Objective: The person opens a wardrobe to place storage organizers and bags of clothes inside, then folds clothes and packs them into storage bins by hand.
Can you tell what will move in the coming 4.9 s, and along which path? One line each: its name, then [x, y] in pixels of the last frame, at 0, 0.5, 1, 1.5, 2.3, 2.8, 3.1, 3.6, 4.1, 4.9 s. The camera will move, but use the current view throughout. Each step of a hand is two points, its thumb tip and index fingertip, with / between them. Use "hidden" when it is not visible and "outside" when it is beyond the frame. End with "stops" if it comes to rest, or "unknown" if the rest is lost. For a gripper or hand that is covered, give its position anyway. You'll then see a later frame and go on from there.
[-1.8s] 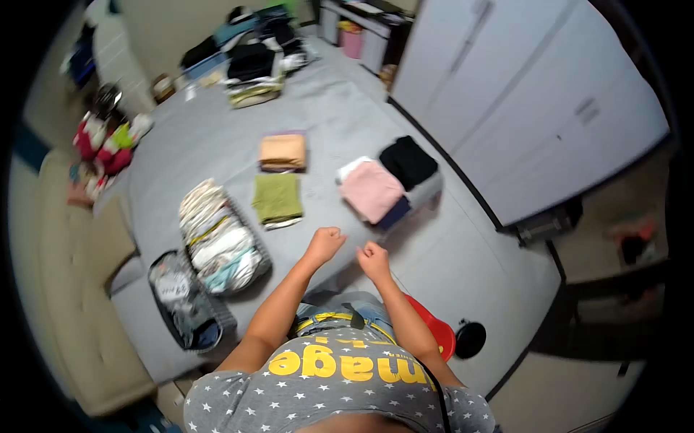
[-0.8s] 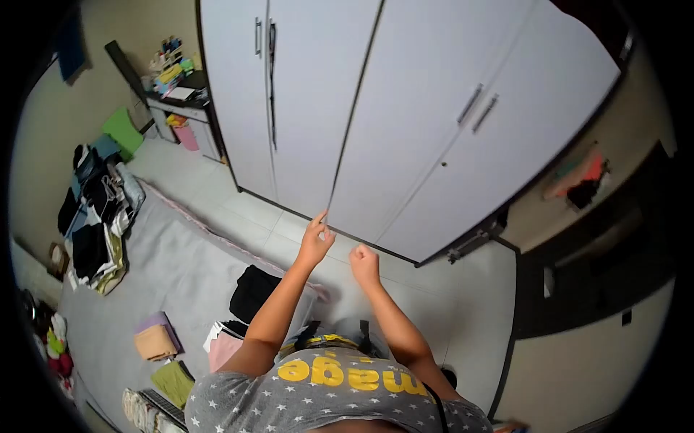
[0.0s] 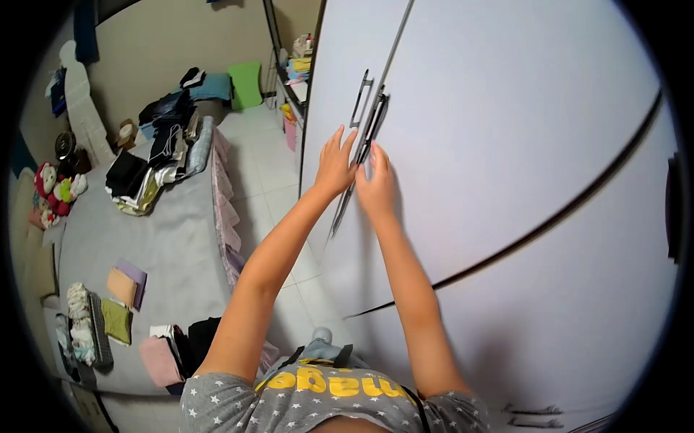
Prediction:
white wardrobe door with strap on handle: [493, 141] [482, 134] [464, 118] [383, 81] [360, 202] [326, 105] [326, 105] [326, 105] [326, 105] [407, 233]
plain white wardrobe door: [347, 76] [347, 76] [347, 76] [347, 76] [347, 76] [347, 76] [342, 81] [284, 71] [270, 67] [312, 104]
left hand: [354, 162]/[354, 131] [356, 121]/[355, 98] [365, 113]/[366, 105] [307, 162]/[334, 177] [345, 270]/[356, 289] [338, 148]/[352, 132] [320, 146]/[326, 124] [259, 136]/[251, 118] [236, 108]/[229, 93] [323, 259]/[332, 249]
right hand: [360, 168]/[372, 144] [355, 137]/[371, 126] [363, 125]/[370, 126] [311, 166]/[318, 168] [321, 304]/[340, 307] [363, 174]/[385, 164] [338, 161]/[359, 155] [255, 150]/[262, 139] [244, 127]/[245, 109] [337, 246]/[344, 255]

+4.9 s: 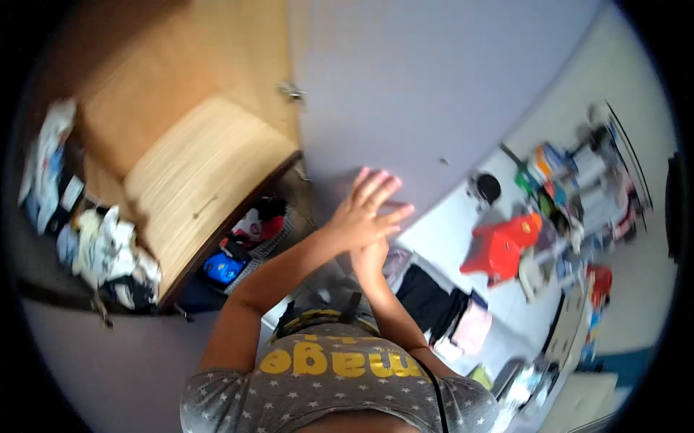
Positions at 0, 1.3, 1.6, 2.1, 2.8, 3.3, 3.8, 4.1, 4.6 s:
white wardrobe door with strap on handle: [412, 92] [350, 123] [350, 123] [350, 123] [350, 123] hidden hidden hidden hidden
left hand: [400, 228]/[414, 208] [412, 264]/[422, 270] [449, 334]/[468, 338] [423, 279]/[432, 277] [508, 274]/[523, 277] [532, 223]/[544, 223] [543, 254]/[554, 261] [539, 254]/[550, 261] [519, 234]/[528, 242]
right hand: [353, 229]/[363, 214] [430, 279]/[446, 267] [440, 360]/[459, 360] [416, 374]/[432, 375] [486, 302]/[502, 296] [527, 245]/[539, 240] [525, 274]/[536, 278] [516, 281]/[526, 287] [512, 258]/[523, 264]

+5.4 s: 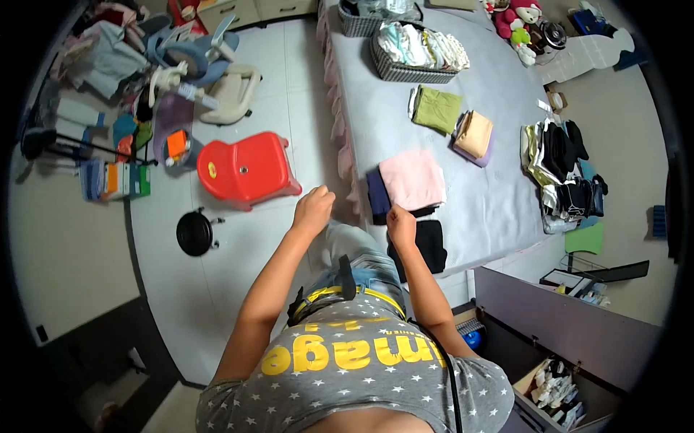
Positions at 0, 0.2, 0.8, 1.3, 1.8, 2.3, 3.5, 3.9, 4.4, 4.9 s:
storage bin of light folded clothes: [419, 52] [419, 52] [419, 52] [420, 54] [418, 56] [395, 71] [393, 71] [392, 78] [396, 74] [415, 63]
left hand: [328, 202]/[326, 203] [336, 141]/[337, 140] [392, 30]/[405, 22] [414, 24]/[418, 23] [415, 26]/[410, 25] [383, 39]/[376, 38] [413, 39]/[414, 40] [397, 43]/[395, 45] [386, 39]/[375, 40] [413, 20]/[403, 20]
right hand: [390, 213]/[393, 216] [400, 163]/[403, 167] [422, 102]/[429, 102] [430, 68]/[431, 75] [430, 69]/[427, 75] [414, 84]/[410, 90] [445, 76]/[445, 76] [426, 87]/[427, 92] [417, 83]/[412, 91] [427, 69]/[419, 73]

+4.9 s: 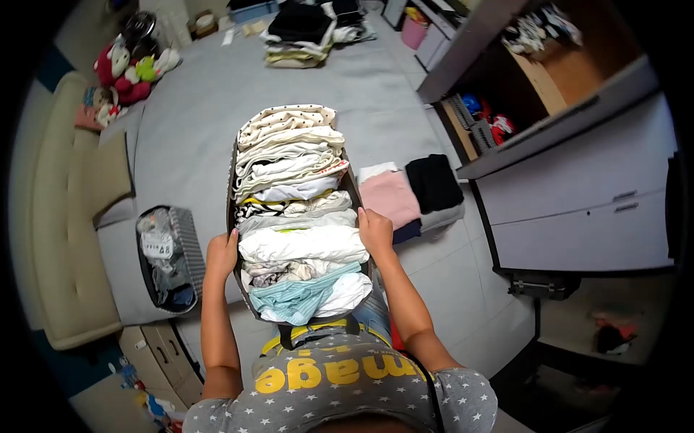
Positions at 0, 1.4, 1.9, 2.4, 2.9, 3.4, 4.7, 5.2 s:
white wardrobe door with strap on handle: [575, 121] [575, 121] [635, 211] [634, 149] [624, 111] [655, 138] [629, 173] [638, 135]
storage bin of light folded clothes: [299, 211] [307, 210] [306, 209] [312, 218] stops
left hand: [235, 230]/[232, 243] [239, 228]/[241, 237] [255, 244]/[244, 234] [429, 262]/[426, 251] [342, 266]/[322, 251] [305, 234]/[286, 228] [350, 183]/[339, 194] [479, 145]/[485, 150]
right hand: [359, 211]/[364, 221] [354, 219]/[361, 229] [386, 227]/[391, 225] [464, 218]/[465, 210] [467, 154]/[465, 149] [481, 148]/[486, 143] [261, 127]/[260, 128] [423, 183]/[423, 196]

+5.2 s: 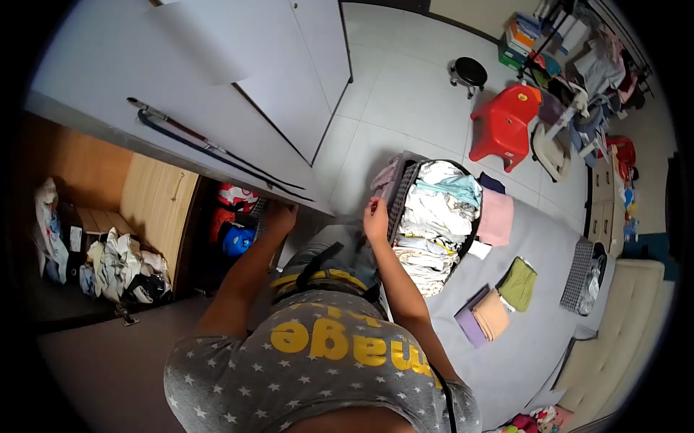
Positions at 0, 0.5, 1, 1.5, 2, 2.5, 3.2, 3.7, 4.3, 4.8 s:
white wardrobe door with strap on handle: [168, 124] [229, 35] [263, 37] [235, 2] stops
storage bin of light folded clothes: [432, 224] [432, 224] [432, 224] [424, 226] [427, 229] [431, 234] [393, 238] [306, 210] [182, 179] [136, 133]
left hand: [296, 208]/[289, 201] [342, 153]/[332, 163] [355, 137]/[342, 147] [375, 203]/[363, 200] [404, 219]/[394, 221] [400, 246]/[395, 253] [370, 308]/[355, 313] [268, 266]/[264, 279] [139, 225]/[148, 231] [106, 172]/[113, 176]
right hand: [369, 208]/[373, 200] [398, 211]/[405, 204] [426, 225]/[431, 222] [457, 258]/[469, 260] [463, 248]/[463, 252] [484, 239]/[484, 241] [464, 217]/[468, 214] [353, 168]/[361, 167] [200, 122]/[210, 122] [134, 86]/[140, 82]

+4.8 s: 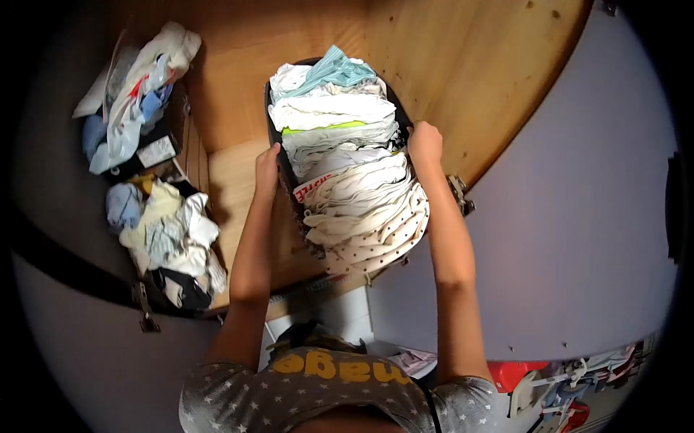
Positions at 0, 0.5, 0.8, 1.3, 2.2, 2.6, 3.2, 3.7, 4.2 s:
white wardrobe door with strap on handle: [564, 238] [564, 238] [564, 238] [564, 238] [501, 287] [438, 291] [377, 203] [367, 183] [429, 177]
left hand: [275, 143]/[278, 160] [296, 148]/[295, 152] [310, 177]/[298, 168] [346, 194]/[340, 171] [454, 411]/[453, 413] [459, 425]/[460, 428] [362, 288]/[360, 280] [419, 282]/[413, 272] [504, 292]/[504, 288]
right hand: [410, 129]/[416, 133] [391, 136]/[399, 137] [401, 164]/[407, 159] [420, 210]/[419, 204] [431, 368]/[450, 358] [398, 354]/[409, 338] [333, 316]/[330, 300] [438, 326]/[443, 317] [498, 338]/[501, 338]

